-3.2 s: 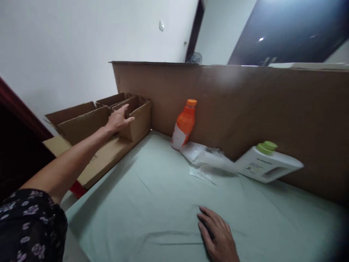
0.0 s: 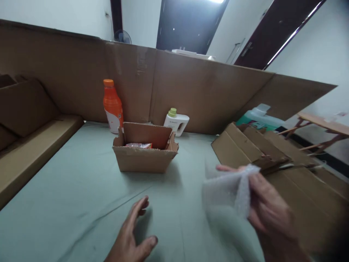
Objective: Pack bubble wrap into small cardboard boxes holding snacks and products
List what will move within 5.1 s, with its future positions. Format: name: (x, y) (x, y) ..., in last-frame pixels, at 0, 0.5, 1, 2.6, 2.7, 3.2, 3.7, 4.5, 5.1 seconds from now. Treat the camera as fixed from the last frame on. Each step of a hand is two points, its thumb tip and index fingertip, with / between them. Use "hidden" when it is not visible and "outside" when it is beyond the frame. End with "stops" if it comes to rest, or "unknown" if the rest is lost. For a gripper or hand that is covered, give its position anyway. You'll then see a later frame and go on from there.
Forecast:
small cardboard box with pink and red snack packets: (145, 151) (145, 151) (145, 151) (151, 161) (155, 157) (153, 152) stops
clear bubble wrap sheet: (229, 191) (172, 232) (158, 244) (150, 212) (150, 212) (150, 212) (149, 211) (146, 214) (148, 227)
left hand: (142, 228)/(140, 198) (156, 243)/(158, 236) (148, 253)/(155, 239) (129, 178)/(129, 169) (132, 175)/(130, 164) (132, 170)/(130, 163) (111, 195)/(110, 183) (132, 230)/(137, 204) (99, 217)/(100, 215)
right hand: (248, 161)/(238, 162) (199, 208)/(194, 204) (178, 239)/(172, 225) (166, 177)/(168, 176) (167, 174)/(171, 171) (166, 168)/(170, 164) (183, 197)/(182, 186) (149, 220)/(145, 203) (186, 215)/(186, 215)

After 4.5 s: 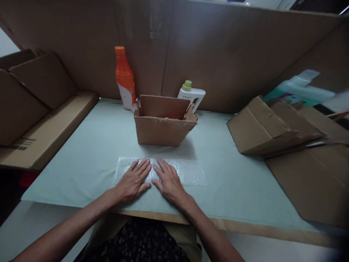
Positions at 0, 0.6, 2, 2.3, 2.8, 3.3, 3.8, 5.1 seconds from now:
clear bubble wrap sheet: (159, 172) (161, 180) (164, 182) (162, 183) (161, 192) (156, 189) (160, 192) (208, 145)
left hand: (147, 183)/(151, 166) (122, 171)/(123, 170) (155, 193)/(154, 171) (153, 197)/(158, 186) (152, 200)/(156, 188) (148, 193)/(139, 175) (155, 187)/(149, 170) (141, 130)/(134, 109)
right hand: (162, 179)/(158, 166) (195, 179)/(194, 179) (171, 211)/(164, 204) (171, 203)/(165, 195) (170, 204)/(165, 197) (164, 193)/(159, 185) (165, 195)/(165, 186) (205, 111)/(200, 107)

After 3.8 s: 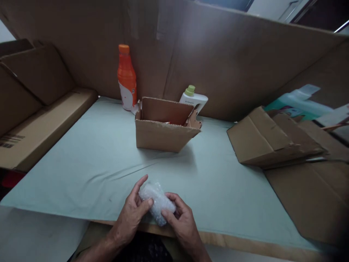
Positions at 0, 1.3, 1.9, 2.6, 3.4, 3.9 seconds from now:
small cardboard box with pink and red snack packets: (165, 128) (165, 128) (146, 141) (162, 153) (187, 169) (206, 181)
clear bubble wrap sheet: (156, 200) (210, 154) stops
left hand: (152, 196)/(146, 176) (141, 134)/(134, 111) (126, 151)/(122, 140) (145, 170)/(138, 154) (174, 194)/(173, 189) (191, 165)/(191, 148)
right hand: (162, 206)/(162, 194) (208, 118)/(203, 113) (167, 154)/(167, 147) (194, 173)/(194, 161) unknown

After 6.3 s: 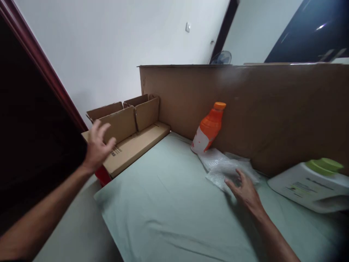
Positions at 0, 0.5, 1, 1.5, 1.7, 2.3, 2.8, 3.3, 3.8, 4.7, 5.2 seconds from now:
small cardboard box with red snack bags and a white roll: (112, 125) (148, 168) (213, 245) (263, 247) (264, 248) (246, 234) (238, 199) (244, 199) (250, 200) (236, 225) (236, 222)
clear bubble wrap sheet: (232, 173) (232, 173) (232, 173) (232, 173) (240, 176) outside outside outside hidden hidden outside
right hand: (227, 178)/(235, 170) (234, 215)/(231, 204) outside (301, 231)/(288, 219) (257, 181)/(252, 179) outside (270, 257)/(269, 243) outside (286, 256)/(283, 233) outside outside

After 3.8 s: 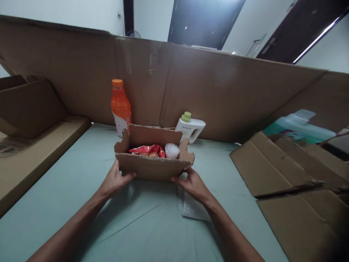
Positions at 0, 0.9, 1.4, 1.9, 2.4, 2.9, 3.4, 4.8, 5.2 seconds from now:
small cardboard box with red snack bags and a white roll: (154, 155) (144, 180) (142, 177) (140, 184) stops
clear bubble wrap sheet: (192, 205) (192, 205) (202, 193) outside hidden hidden hidden hidden outside
left hand: (135, 171)/(129, 158) (120, 199)/(113, 189) (117, 203)/(111, 190) unknown
right hand: (173, 177)/(174, 164) (174, 209)/(172, 185) (207, 184)/(204, 186) (196, 239)/(182, 234) outside outside outside/(155, 252) outside outside

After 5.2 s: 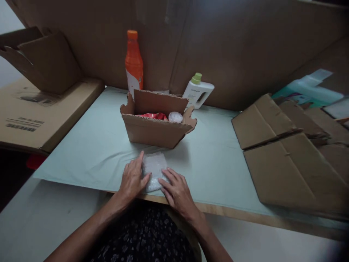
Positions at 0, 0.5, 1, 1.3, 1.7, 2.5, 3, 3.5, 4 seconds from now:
clear bubble wrap sheet: (154, 171) (158, 175) (153, 181) (164, 182) (212, 100) (155, 104) (153, 97) (153, 107) (168, 112)
left hand: (147, 173)/(144, 153) (149, 171)/(152, 164) (153, 179)/(152, 181) (162, 182)/(162, 180) (147, 127)/(154, 123) (149, 128)/(155, 127) (149, 129)/(155, 128) (149, 127)/(154, 126) (154, 126)/(158, 128)
right hand: (166, 189)/(159, 182) (164, 180)/(161, 174) (163, 178)/(160, 177) (170, 183)/(165, 184) (220, 107)/(219, 109) (163, 106)/(166, 110) (165, 97)/(164, 106) (162, 109)/(163, 112) (179, 113)/(179, 116)

